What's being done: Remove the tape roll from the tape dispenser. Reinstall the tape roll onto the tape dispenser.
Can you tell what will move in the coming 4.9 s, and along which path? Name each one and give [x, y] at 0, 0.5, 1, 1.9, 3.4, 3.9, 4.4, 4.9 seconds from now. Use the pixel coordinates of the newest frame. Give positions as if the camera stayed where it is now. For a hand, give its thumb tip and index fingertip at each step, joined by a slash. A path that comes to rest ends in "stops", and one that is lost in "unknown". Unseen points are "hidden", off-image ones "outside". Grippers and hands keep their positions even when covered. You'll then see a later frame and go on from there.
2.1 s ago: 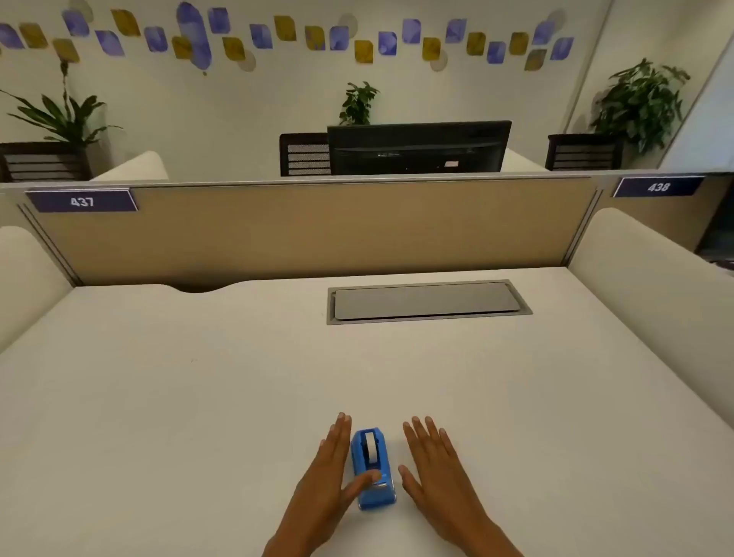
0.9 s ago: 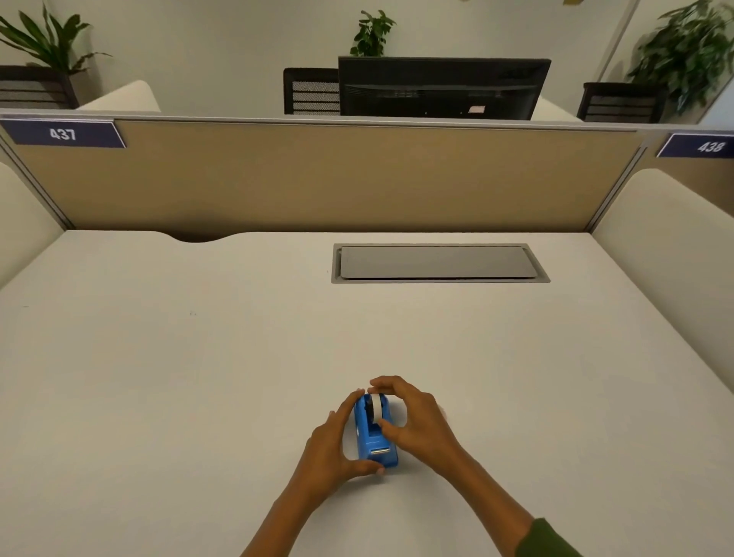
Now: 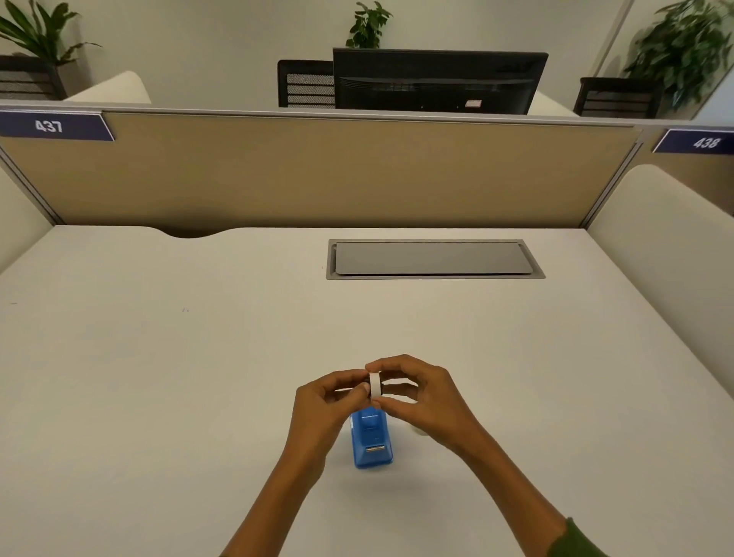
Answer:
small white tape roll: [375, 385] [377, 368] [369, 355] stops
larger clear tape roll: hidden [420, 417] [420, 417] [406, 400] [369, 406] stops
black tape spindle: [368, 387] [359, 373] [349, 378] [376, 402] [363, 407] [365, 403] [372, 405] [361, 405]
left hand: [367, 385]/[368, 372] [351, 369]/[357, 367] [340, 377]/[347, 369] [373, 408]/[375, 390] [364, 419]/[360, 398] [368, 412]/[362, 391] [368, 433]/[345, 380] [375, 420]/[362, 379]
right hand: [370, 399]/[366, 367] [375, 380]/[370, 347] [361, 365]/[363, 341] [402, 422]/[400, 378] [368, 427]/[369, 381] [376, 411]/[375, 389] [371, 411]/[371, 393] [371, 407]/[372, 384]

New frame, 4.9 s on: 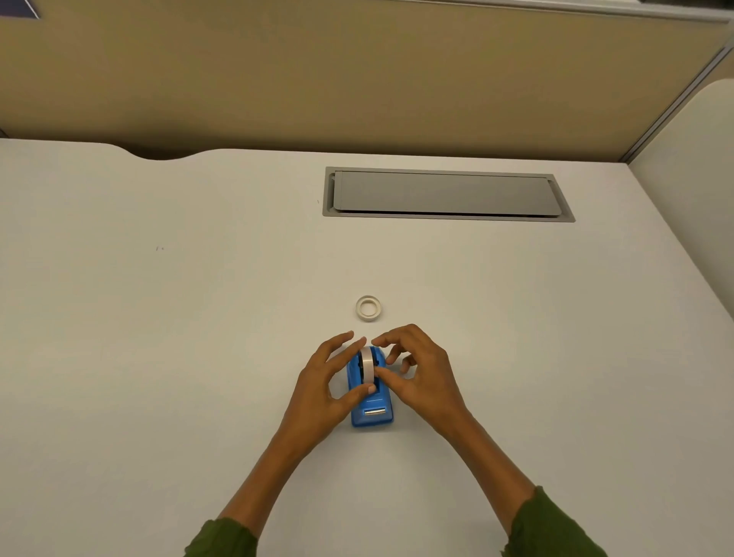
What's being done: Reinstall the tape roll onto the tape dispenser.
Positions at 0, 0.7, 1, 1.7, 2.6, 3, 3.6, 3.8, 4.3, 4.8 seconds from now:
right hand: [371, 367]/[373, 342] [370, 390]/[366, 350] [365, 384]/[364, 345] [363, 379]/[363, 347] [370, 346]/[367, 340] [370, 374]/[367, 350] [363, 359]/[367, 352] [361, 349]/[365, 347] [365, 365]/[364, 347] [364, 350]/[365, 348]

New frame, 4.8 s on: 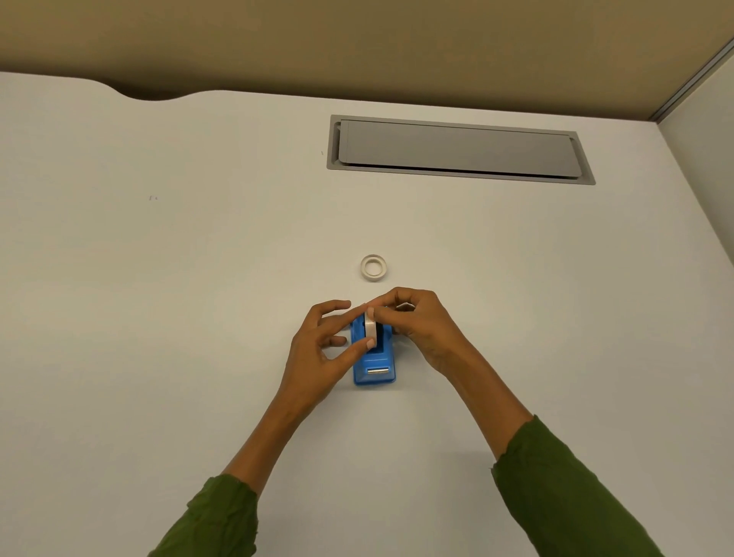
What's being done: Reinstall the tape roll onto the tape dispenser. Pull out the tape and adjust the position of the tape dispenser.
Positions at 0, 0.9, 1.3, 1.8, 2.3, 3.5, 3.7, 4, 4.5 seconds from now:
left hand: [370, 341]/[362, 305] [371, 343]/[361, 306] [371, 343]/[360, 307] [371, 343]/[361, 307] [372, 342]/[364, 308] [372, 341]/[365, 308] [373, 343]/[366, 308] [373, 344]/[365, 307] [382, 395]/[353, 302]
right hand: [368, 309]/[370, 307] [369, 330]/[371, 312] [369, 314]/[368, 307] [375, 325]/[373, 325] [372, 333]/[372, 316] [374, 327]/[373, 316] [376, 322]/[372, 316] [374, 316]/[370, 313] [375, 342]/[375, 336]

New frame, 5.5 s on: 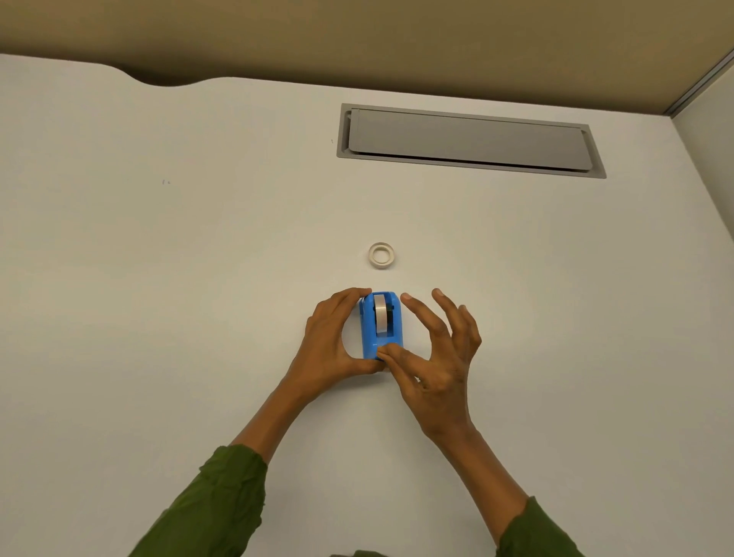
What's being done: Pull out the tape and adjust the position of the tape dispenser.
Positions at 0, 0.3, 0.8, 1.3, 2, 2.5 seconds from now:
right hand: [382, 343]/[383, 344] [386, 349]/[386, 347] [386, 353]/[388, 346] [386, 357]/[393, 351] [391, 370]/[401, 343] [386, 363]/[393, 352]

